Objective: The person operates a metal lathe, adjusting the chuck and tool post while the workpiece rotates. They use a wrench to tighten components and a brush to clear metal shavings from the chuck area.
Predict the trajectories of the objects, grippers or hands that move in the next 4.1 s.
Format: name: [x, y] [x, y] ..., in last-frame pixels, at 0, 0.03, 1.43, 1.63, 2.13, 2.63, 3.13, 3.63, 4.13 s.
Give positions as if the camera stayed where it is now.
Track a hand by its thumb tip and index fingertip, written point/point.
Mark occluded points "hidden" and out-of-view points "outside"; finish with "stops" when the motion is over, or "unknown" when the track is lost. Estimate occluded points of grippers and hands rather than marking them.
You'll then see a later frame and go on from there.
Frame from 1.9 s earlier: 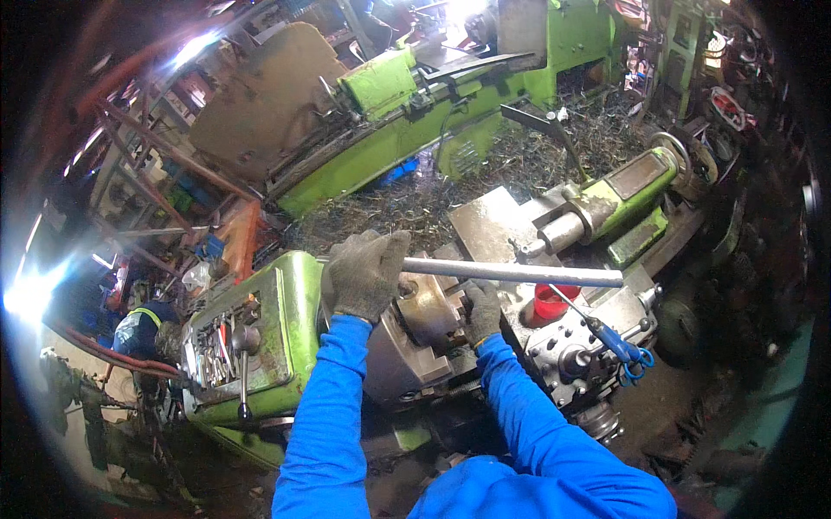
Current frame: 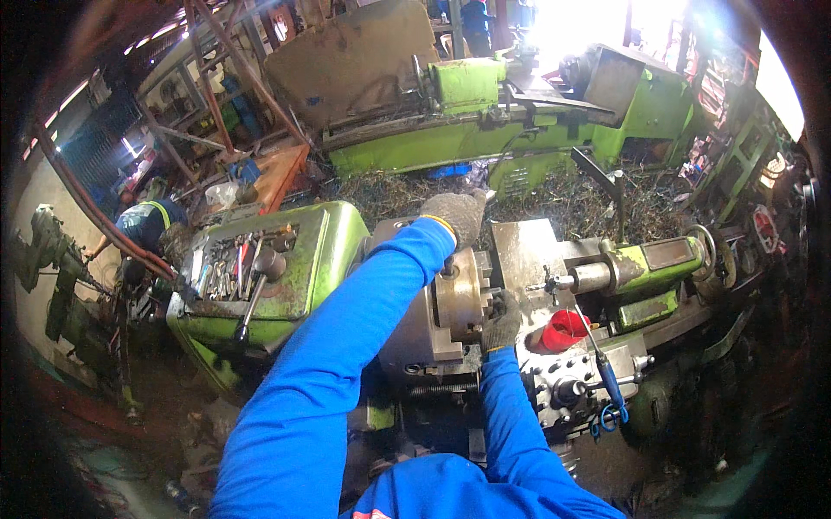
steel chuck wrench with long pipe handle: [480, 197] [486, 195] [494, 201] [506, 215] [520, 239] [509, 259] [531, 235] [511, 240] [511, 272]
large round lathe chuck: [431, 301] [431, 301] [431, 301] [431, 301] [432, 312] [410, 312] [423, 312] stops
left hand: [472, 214]/[469, 198] [473, 215]/[472, 199] [477, 250]/[454, 209] [470, 236]/[457, 219] [473, 240]/[464, 230] [468, 245]/[457, 232] [470, 233]/[460, 217] [452, 241]/[441, 231] [460, 251]/[455, 237]
right hand: [507, 294]/[504, 290] [508, 295]/[504, 291] [497, 180]/[517, 189] [544, 221]/[568, 215] [578, 271]/[612, 270] [555, 321]/[593, 331] [596, 287]/[629, 291] [586, 272]/[613, 266] [577, 351]/[594, 346]

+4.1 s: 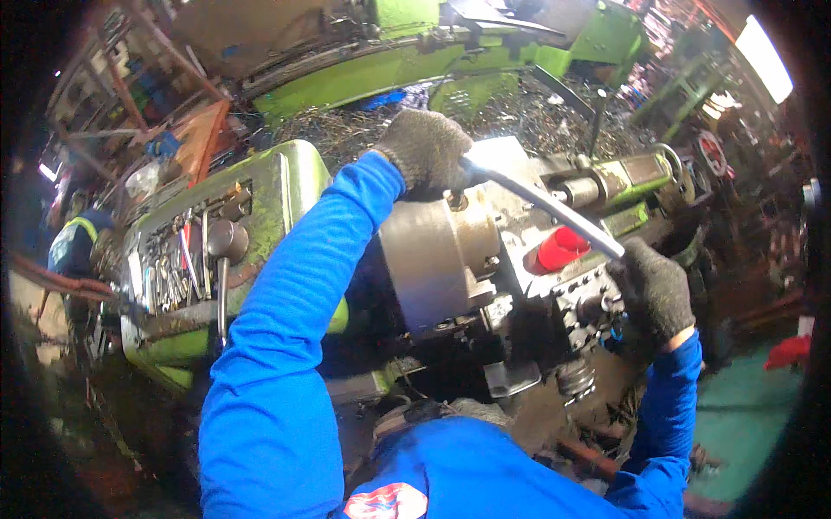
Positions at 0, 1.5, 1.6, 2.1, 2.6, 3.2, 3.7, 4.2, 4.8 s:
steel chuck wrench with long pipe handle: [530, 193] [527, 183] [530, 170] [504, 136] [470, 132] [483, 132] [460, 118] [458, 115] [496, 109]
large round lathe chuck: [435, 253] [414, 255] [425, 252] [440, 248] [433, 260] [437, 256] [434, 238] stops
left hand: [460, 177]/[449, 161] [456, 141]/[440, 130] [455, 143]/[439, 132] [449, 161]/[430, 155] [450, 185]/[437, 176] [451, 175]/[435, 171] [408, 158]/[384, 158] [406, 152]/[382, 154] [457, 138]/[430, 131]
right hand: [612, 267]/[625, 260] [602, 266]/[630, 272] [617, 244]/[642, 243] [573, 136]/[581, 122] [511, 100]/[505, 82] [535, 105]/[540, 88] [521, 102]/[531, 87] [521, 101]/[533, 90] [664, 208]/[658, 195]

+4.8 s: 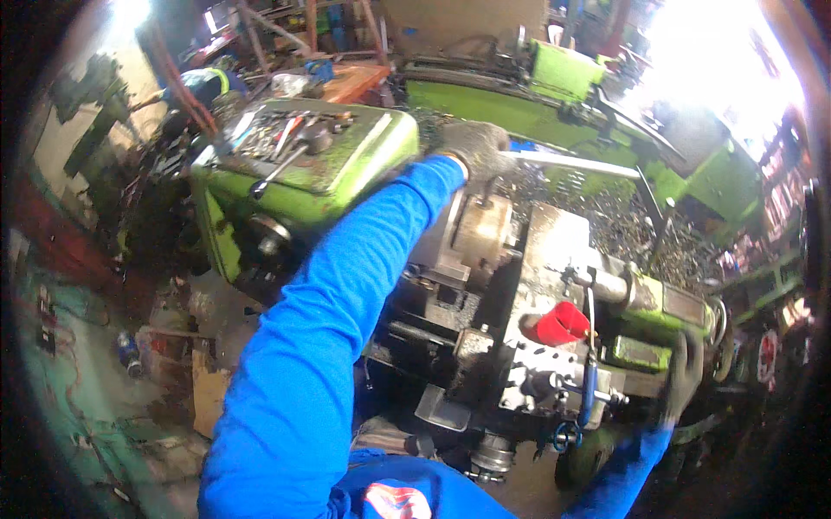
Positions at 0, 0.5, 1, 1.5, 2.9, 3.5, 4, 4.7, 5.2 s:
steel chuck wrench with long pipe handle: [552, 158] [199, 257] [255, 349] [295, 344] hidden hidden hidden hidden hidden
steel gear lever with black knob: [282, 166] [282, 166] [282, 166] [282, 166] [282, 166] [282, 158] [306, 169] stops
thin spindle control lever with ball knob: hidden [365, 368] [365, 368] [365, 368] [365, 368] [365, 368] [365, 368] [363, 362] [351, 346]
left hand: [506, 162]/[494, 152] [275, 288]/[274, 286] [281, 360]/[280, 361] [302, 344]/[309, 346] [285, 225]/[279, 213] [267, 179]/[261, 177] [339, 227]/[327, 230] [373, 370]/[375, 378] [345, 349]/[354, 355]
right hand: [673, 339]/[676, 325] [567, 512]/[567, 515] outside outside [608, 435]/[614, 434] [607, 346]/[612, 345] [612, 349]/[620, 352] [616, 357]/[621, 364] [617, 352]/[621, 355]

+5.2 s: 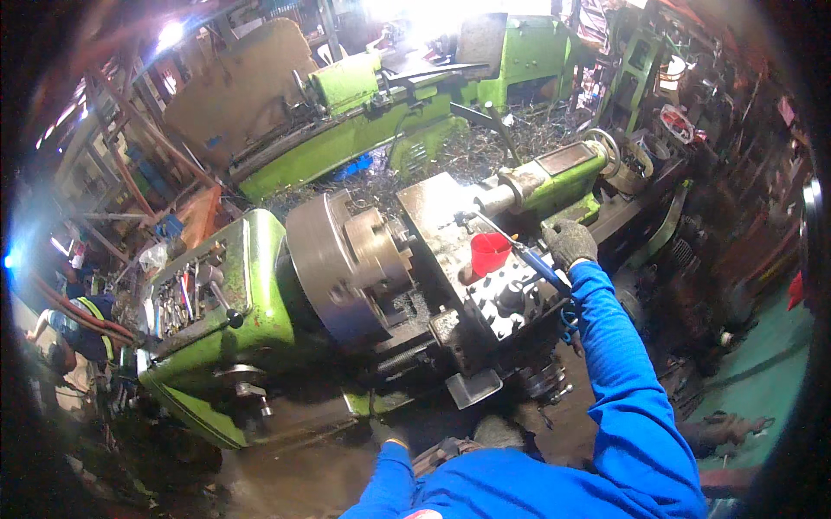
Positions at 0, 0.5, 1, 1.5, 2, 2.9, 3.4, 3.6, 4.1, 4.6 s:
small red-handled brush: [506, 247] [506, 247] [506, 247] [506, 247] [506, 247] [506, 247] [500, 248] [500, 247] [524, 227] [473, 202]
left hand: [370, 416]/[382, 415] [284, 332]/[282, 336] [263, 287]/[246, 282] [257, 280]/[243, 278] stops
right hand: [548, 231]/[555, 231] [542, 228]/[543, 234] [510, 248]/[516, 238] [505, 243]/[502, 239] [507, 254]/[496, 245] [511, 259]/[504, 242] [513, 255]/[501, 239] [511, 248]/[500, 239] [519, 219]/[521, 214] [467, 195]/[472, 187]

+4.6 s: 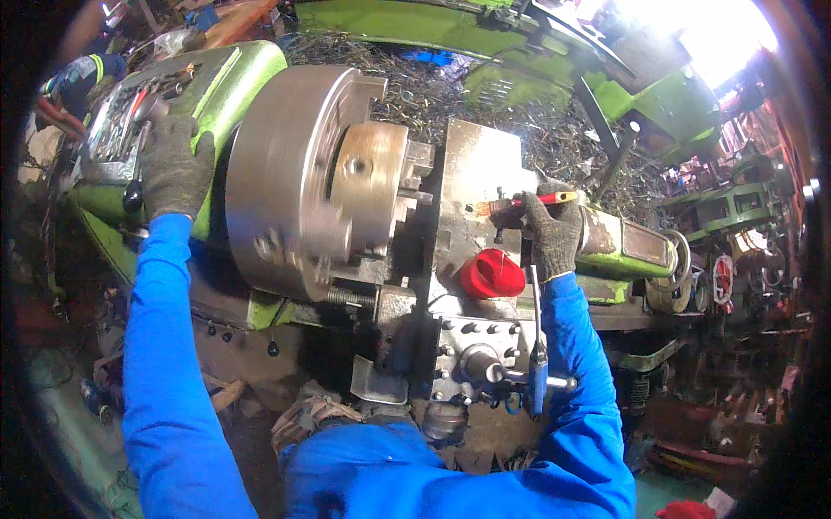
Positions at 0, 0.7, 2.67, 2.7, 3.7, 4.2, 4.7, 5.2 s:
small red-handled brush: [527, 202] [501, 203] [489, 154] [490, 152] [487, 184] [464, 200] [468, 204] [460, 201]
right hand: [530, 196]/[541, 190] [495, 205]/[504, 189] [488, 139]/[487, 139] [487, 140]/[487, 140] [494, 166]/[496, 171] [483, 181]/[474, 183] [485, 188]/[478, 191] [478, 187]/[472, 190]

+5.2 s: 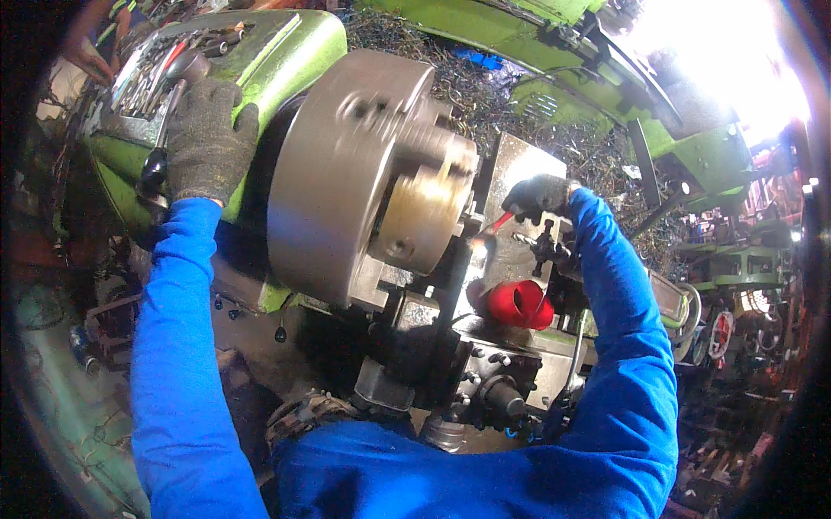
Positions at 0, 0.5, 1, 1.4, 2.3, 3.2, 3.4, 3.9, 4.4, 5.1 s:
small red-handled brush: [501, 221] [503, 195] [618, 247] [576, 325] [575, 320] [581, 316] [557, 325] [582, 280] [560, 243] [557, 251]
right hand: [523, 211]/[515, 212] [525, 187]/[519, 185] [630, 264]/[640, 248] [586, 336]/[588, 324] [575, 325]/[580, 317] [583, 324]/[585, 316] [562, 330]/[563, 320] [585, 286]/[588, 276] [558, 242]/[556, 233] [551, 254]/[554, 244]

